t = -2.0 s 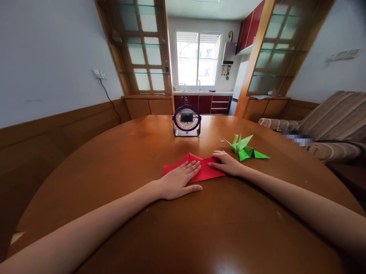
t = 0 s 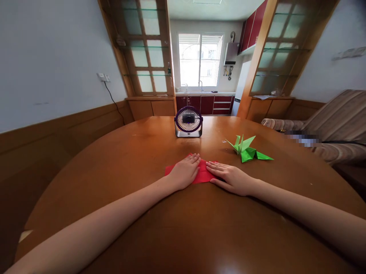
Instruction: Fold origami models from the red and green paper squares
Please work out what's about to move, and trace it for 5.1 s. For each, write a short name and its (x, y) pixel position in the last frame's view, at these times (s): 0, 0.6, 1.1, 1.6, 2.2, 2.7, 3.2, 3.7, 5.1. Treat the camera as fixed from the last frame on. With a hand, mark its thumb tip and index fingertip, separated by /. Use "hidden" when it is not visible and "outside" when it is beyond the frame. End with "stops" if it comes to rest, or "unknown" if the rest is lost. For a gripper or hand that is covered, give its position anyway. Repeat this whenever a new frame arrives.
red origami paper: (198, 170) (198, 171) (198, 171) (197, 171) (197, 171) (196, 170) (196, 170) (196, 171) (198, 159)
left hand: (200, 168)/(201, 159) (207, 171)/(203, 160) (204, 167)/(197, 155) (200, 162)/(195, 149) (189, 164)/(191, 158) (193, 164)/(192, 153) (196, 169)/(195, 154) (192, 170)/(192, 150) (182, 153)/(188, 157)
right hand: (212, 182)/(204, 168) (212, 183)/(204, 170) (213, 183)/(204, 169) (212, 183)/(204, 169) (212, 183)/(204, 168) (212, 183)/(204, 169) (214, 173)/(205, 171) (216, 171)/(217, 177) (227, 162)/(221, 162)

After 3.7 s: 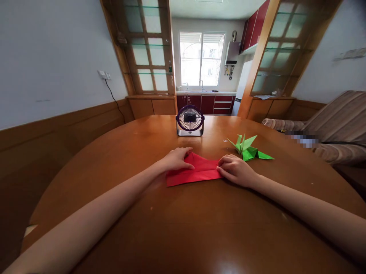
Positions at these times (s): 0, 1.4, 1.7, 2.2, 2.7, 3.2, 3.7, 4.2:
red origami paper: (197, 169) (200, 157) (199, 166) (199, 170) (198, 168) (198, 169) (197, 168) (197, 166)
left hand: (194, 168)/(194, 149) (184, 151)/(191, 155) (185, 162)/(192, 165) (190, 175)/(195, 169) (211, 175)/(208, 161) (193, 172)/(189, 155) (200, 178)/(210, 174) (207, 178)/(212, 180)
right hand: (218, 169)/(219, 175) (229, 160)/(223, 160) (225, 171)/(219, 172) (224, 176)/(217, 178) (225, 177)/(219, 178) (226, 177)/(220, 177) (226, 177)/(221, 175) (224, 174)/(224, 174)

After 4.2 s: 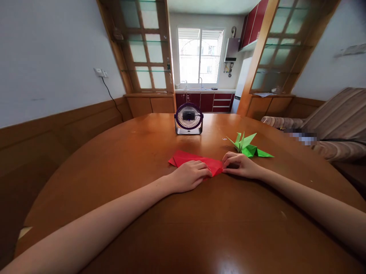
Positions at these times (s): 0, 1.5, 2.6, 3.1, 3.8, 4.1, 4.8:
red origami paper: (196, 165) (196, 166) (197, 166) (197, 166) (196, 168) (196, 169) (190, 159)
left hand: (206, 177)/(211, 178) (212, 184)/(221, 173) (210, 182)/(218, 174) (208, 181)/(216, 180) (183, 165)/(187, 164) (182, 166)/(175, 172) (186, 173)/(189, 173)
right hand: (224, 172)/(224, 173) (222, 168)/(224, 168) (233, 175)/(227, 176) (231, 175)/(227, 177) (222, 179)/(213, 176) (216, 175)/(208, 171) (195, 162)/(193, 151)

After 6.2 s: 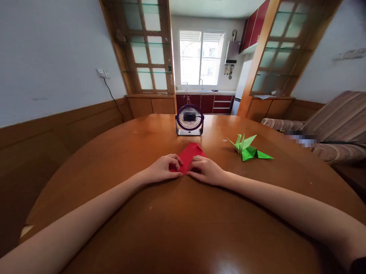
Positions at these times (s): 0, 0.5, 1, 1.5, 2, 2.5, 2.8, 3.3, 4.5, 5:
red origami paper: (189, 158) (189, 158) (187, 159) (188, 161) (191, 164) (191, 165) (191, 164) (193, 165) (195, 162) (194, 162)
left hand: (183, 174)/(178, 175) (182, 175)/(182, 163) (176, 177)/(182, 164) (180, 171)/(185, 166) (185, 169)/(190, 167) (173, 161)/(176, 157) (175, 164)/(178, 162) (177, 174)/(181, 160) (178, 168)/(179, 170) (179, 168)/(176, 162)
right hand: (188, 173)/(191, 174) (191, 175)/(184, 177) (195, 177)/(189, 177) (198, 176)/(196, 177) (200, 173)/(195, 168) (207, 171)/(207, 169) (207, 174)/(203, 172) (211, 194)/(203, 170) (219, 170)/(217, 173) (216, 166)/(220, 170)

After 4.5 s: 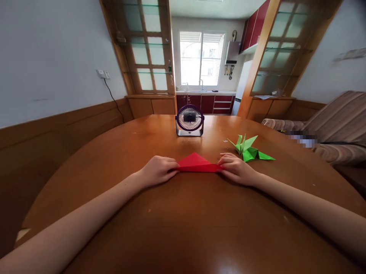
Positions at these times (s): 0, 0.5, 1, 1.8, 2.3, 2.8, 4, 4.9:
red origami paper: (196, 163) (195, 163) (194, 162) (196, 163) (195, 163) (196, 164) (195, 174) (193, 171)
left hand: (178, 170)/(179, 171) (179, 169)/(176, 164) (175, 165)/(183, 159) (186, 174)/(187, 175) unknown
right hand: (220, 171)/(219, 175) (217, 167)/(221, 172) (219, 171)/(205, 173) (219, 176)/(209, 174) (218, 170)/(226, 176) (216, 172)/(211, 165) (220, 175)/(212, 176) (219, 172)/(221, 172)

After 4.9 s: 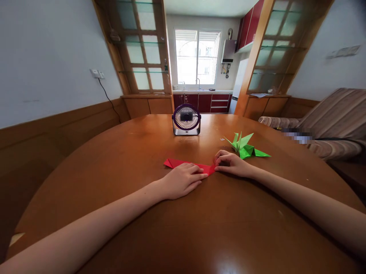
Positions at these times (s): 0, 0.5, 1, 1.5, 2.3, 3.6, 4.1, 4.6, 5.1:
red origami paper: (190, 170) (190, 169) (191, 170) (191, 169) (190, 168) (185, 162) (184, 166) (188, 163) (187, 162)
left hand: (201, 182)/(208, 178) (212, 192)/(214, 174) (219, 190)/(213, 170) (211, 174)/(211, 170) (218, 170)/(209, 169) (190, 159)/(184, 157) (186, 161)/(181, 157) (184, 171)/(187, 170) (182, 174)/(184, 174)
right hand: (215, 170)/(217, 170) (213, 167)/(216, 168) (219, 161)/(217, 164) (223, 174)/(214, 177) (225, 169)/(224, 174) (217, 170)/(211, 169) (196, 171)/(191, 173) (195, 165)/(191, 165) (195, 169)/(191, 169)

